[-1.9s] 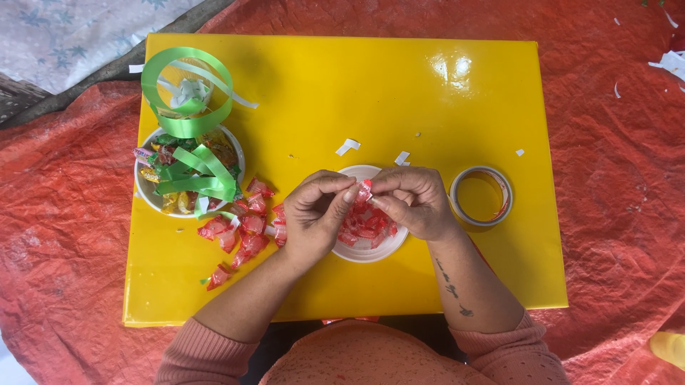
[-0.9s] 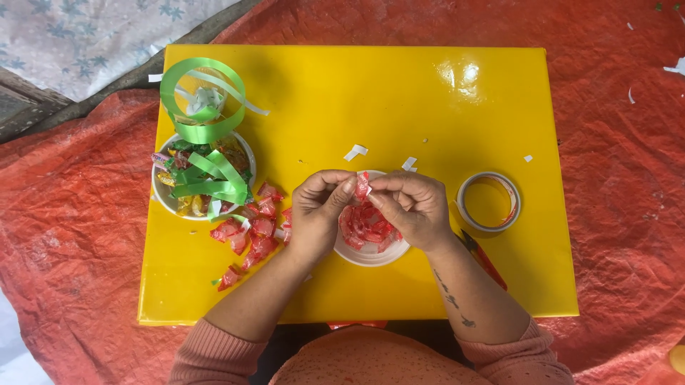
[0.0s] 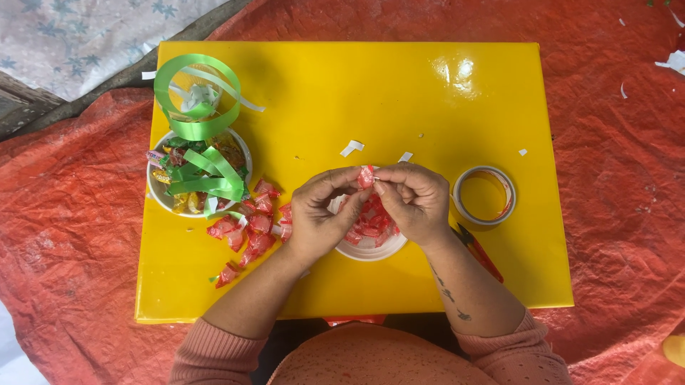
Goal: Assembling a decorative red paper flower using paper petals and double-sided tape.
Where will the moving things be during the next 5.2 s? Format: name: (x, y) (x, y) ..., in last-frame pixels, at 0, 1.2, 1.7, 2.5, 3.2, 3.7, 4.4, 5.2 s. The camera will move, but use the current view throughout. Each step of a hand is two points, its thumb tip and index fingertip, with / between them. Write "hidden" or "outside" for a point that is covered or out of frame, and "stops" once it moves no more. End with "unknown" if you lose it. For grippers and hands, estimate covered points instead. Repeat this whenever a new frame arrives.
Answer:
red wrapped petal piece: (366, 178) (360, 177) (354, 164) (353, 258) (378, 265) (365, 239) (366, 230) (386, 228)
small white tape backing strip: (375, 179) (409, 147) (490, 240) hidden hidden hidden hidden hidden
left hand: (374, 193)/(365, 168) (344, 190)/(356, 171) (340, 177)/(348, 159) (357, 273)/(331, 238) (358, 277)/(327, 251) (358, 242)/(356, 164) (370, 240)/(364, 163) (368, 240)/(362, 170)
right hand: (382, 187)/(378, 179) (419, 155)/(421, 148) (479, 235)/(478, 225) (429, 256)/(429, 247) (388, 264)/(389, 257) (378, 241)/(379, 238) (372, 229)/(375, 227) (395, 241)/(397, 230)

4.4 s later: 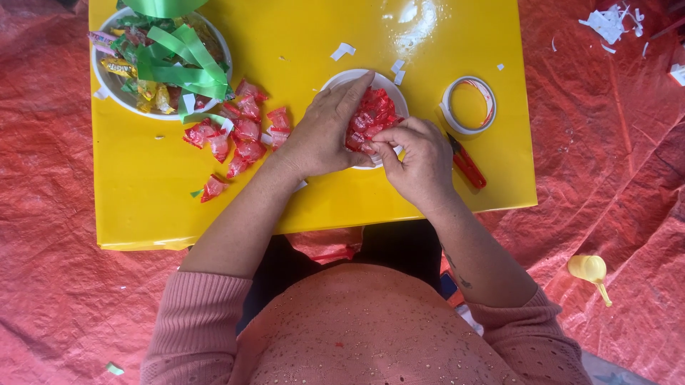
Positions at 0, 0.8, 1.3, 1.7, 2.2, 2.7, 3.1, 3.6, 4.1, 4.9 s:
red wrapped petal piece: (369, 148) (389, 147) (389, 150) (387, 150) (388, 150) (387, 151) (393, 150) hidden hidden hidden
left hand: (366, 167)/(370, 75) (366, 164)/(364, 86) (371, 163)/(367, 88) (368, 163)/(365, 90) (361, 164)/(358, 79) (365, 163)/(358, 75) (370, 170)/(359, 76) (376, 175)/(365, 82) (371, 169)/(362, 88) (371, 173)/(360, 99)
right hand: (376, 147)/(380, 144) (397, 162)/(401, 148) (392, 158)/(396, 147) (391, 155)/(393, 150) (388, 161)/(397, 149) (388, 163)/(393, 152) (407, 162)/(413, 150) (395, 157)/(406, 134) (399, 156)/(408, 141) (395, 162)/(407, 133)

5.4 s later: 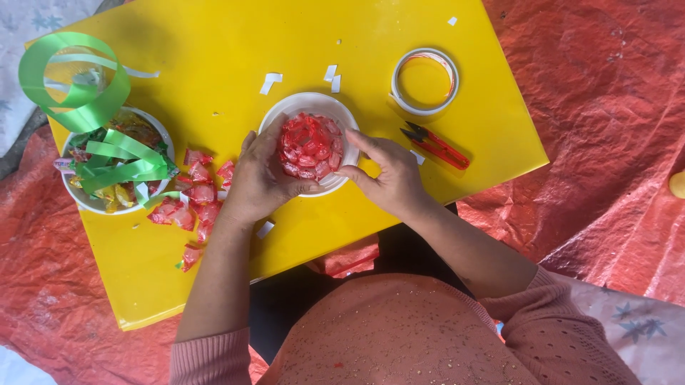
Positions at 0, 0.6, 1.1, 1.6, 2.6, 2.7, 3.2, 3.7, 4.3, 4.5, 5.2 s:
left hand: (319, 185)/(286, 119) (317, 201)/(267, 112) (321, 203)/(297, 123) (320, 219)/(298, 119) (322, 205)/(305, 129) (322, 205)/(306, 126) (330, 207)/(291, 116) (278, 219)/(277, 217) (322, 211)/(285, 128) (323, 201)/(295, 114) (333, 204)/(315, 129)
right hand: (342, 173)/(349, 133) (346, 207)/(331, 100) (341, 208)/(305, 112) (340, 214)/(307, 109) (332, 208)/(310, 122) (335, 207)/(308, 109) (353, 211)/(334, 87) (383, 208)/(384, 124) (342, 207)/(327, 111) (340, 200)/(319, 111) (340, 202)/(319, 124)

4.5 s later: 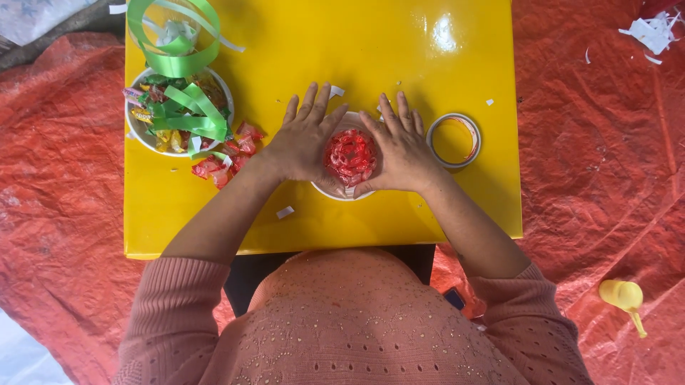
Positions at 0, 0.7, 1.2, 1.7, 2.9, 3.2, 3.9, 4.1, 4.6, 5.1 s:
left hand: (345, 189)/(343, 109) (352, 194)/(354, 128) (345, 183)/(352, 111) (262, 159)/(243, 124) (273, 192)/(254, 173) (331, 196)/(319, 169) (332, 185)/(323, 154) (331, 178)/(331, 143) (326, 177)/(332, 150) (336, 181)/(331, 141)
right hand: (356, 194)/(363, 114) (355, 196)/(358, 125) (361, 195)/(365, 100) (385, 202)/(422, 155) (387, 206)/(397, 189) (369, 194)/(384, 166) (370, 185)/(382, 154) (373, 183)/(380, 155) (388, 158)/(388, 131) (368, 182)/(384, 152)

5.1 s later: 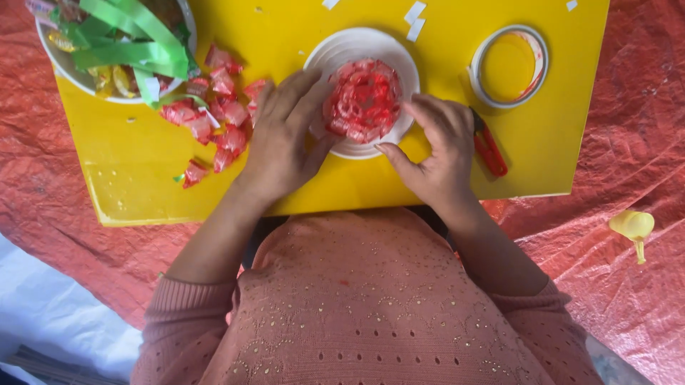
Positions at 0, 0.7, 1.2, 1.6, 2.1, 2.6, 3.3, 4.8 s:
left hand: (336, 136)/(329, 81) (336, 142)/(325, 118) (346, 147)/(327, 116) (370, 156)/(360, 70) (347, 145)/(352, 57) (355, 146)/(351, 62) (369, 138)/(346, 54) (353, 147)/(359, 56)
right hand: (380, 140)/(407, 102) (389, 146)/(410, 121) (385, 148)/(398, 132) (384, 141)/(391, 132) (393, 140)/(410, 122) (380, 143)/(391, 130) (393, 126)/(404, 97) (381, 134)/(397, 105)

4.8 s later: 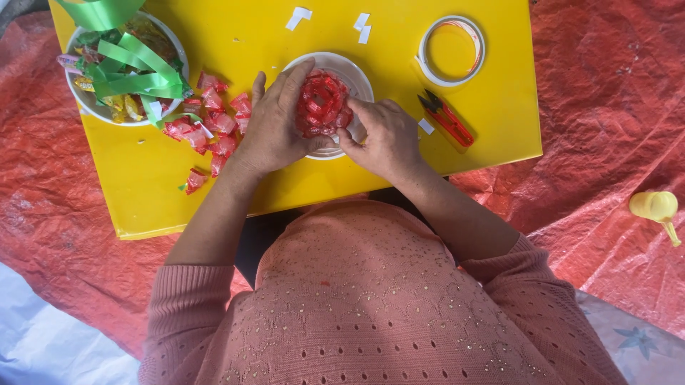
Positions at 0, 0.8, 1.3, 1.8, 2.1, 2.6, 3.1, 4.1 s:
left hand: (327, 148)/(312, 66) (328, 149)/(310, 67) (332, 144)/(311, 71) (340, 140)/(308, 68) (342, 115)/(312, 72) (339, 112)/(313, 74) (338, 111)/(312, 76) (343, 114)/(314, 76)
right hand: (346, 129)/(352, 100) (344, 129)/(352, 103) (353, 132)/(352, 109) (346, 136)/(349, 111) (346, 137)/(347, 114) (354, 134)/(350, 109) (349, 137)/(351, 111) (351, 143)/(350, 111)

